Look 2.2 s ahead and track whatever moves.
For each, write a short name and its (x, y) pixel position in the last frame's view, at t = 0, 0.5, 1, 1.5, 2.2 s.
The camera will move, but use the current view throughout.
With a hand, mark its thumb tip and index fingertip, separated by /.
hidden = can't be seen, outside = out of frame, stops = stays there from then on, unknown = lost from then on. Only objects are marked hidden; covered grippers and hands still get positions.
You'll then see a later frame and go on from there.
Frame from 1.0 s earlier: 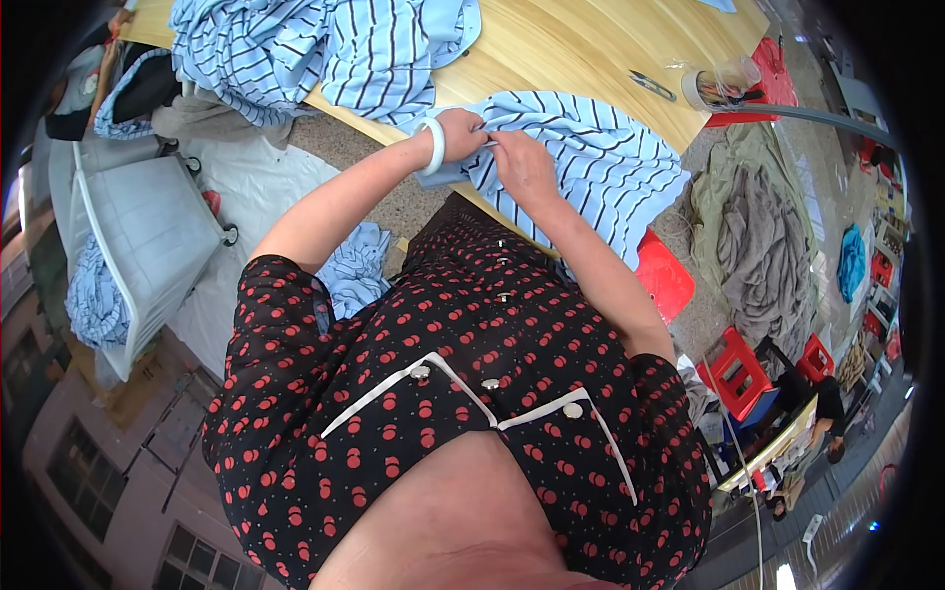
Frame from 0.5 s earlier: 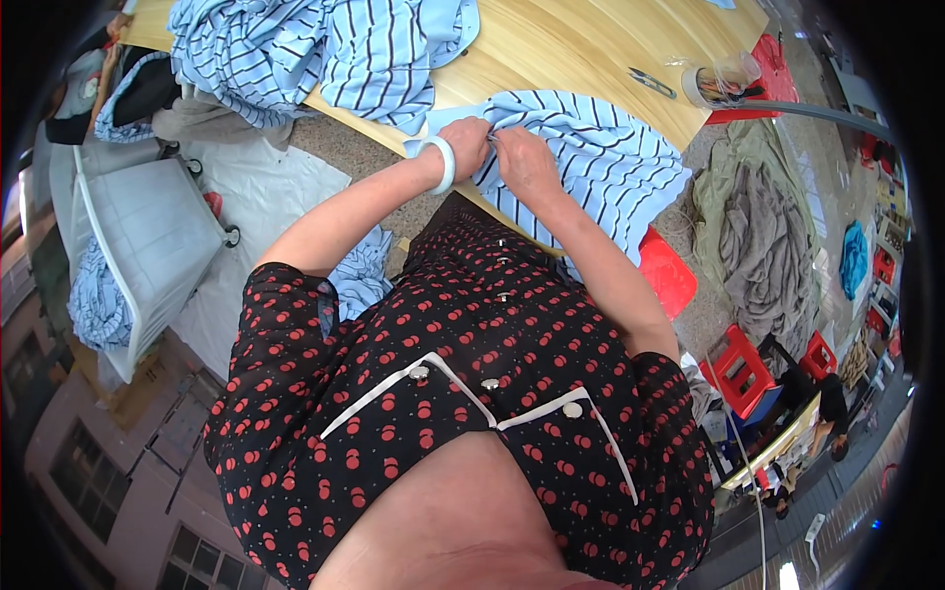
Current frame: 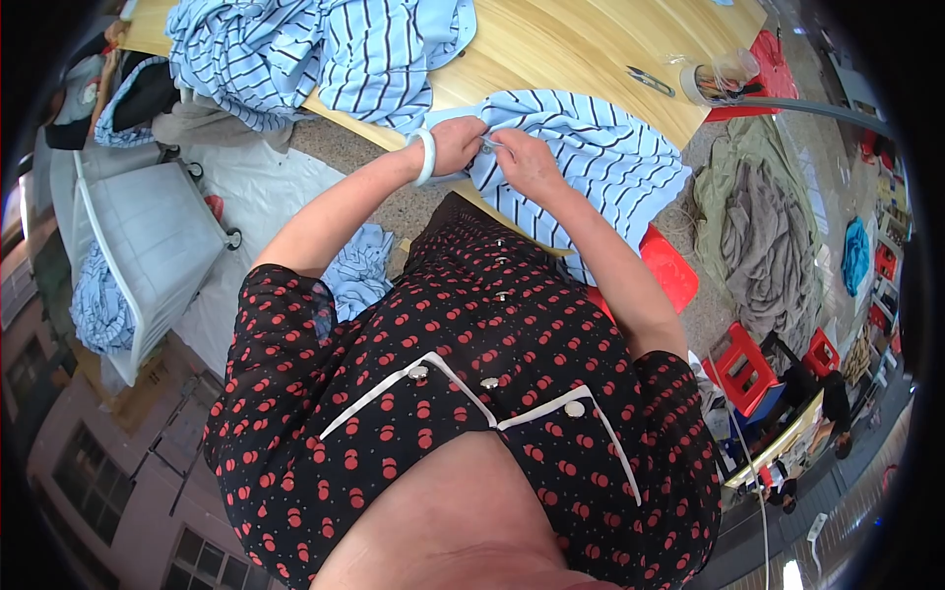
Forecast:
left hand: (478, 142)/(477, 137) (476, 131)/(469, 125) (499, 141)/(492, 131) (506, 136)/(501, 131) (513, 130)/(501, 133)
right hand: (503, 148)/(498, 140) (503, 167)/(508, 159) (502, 163)/(502, 154) (511, 152)/(509, 142) (522, 146)/(520, 137)

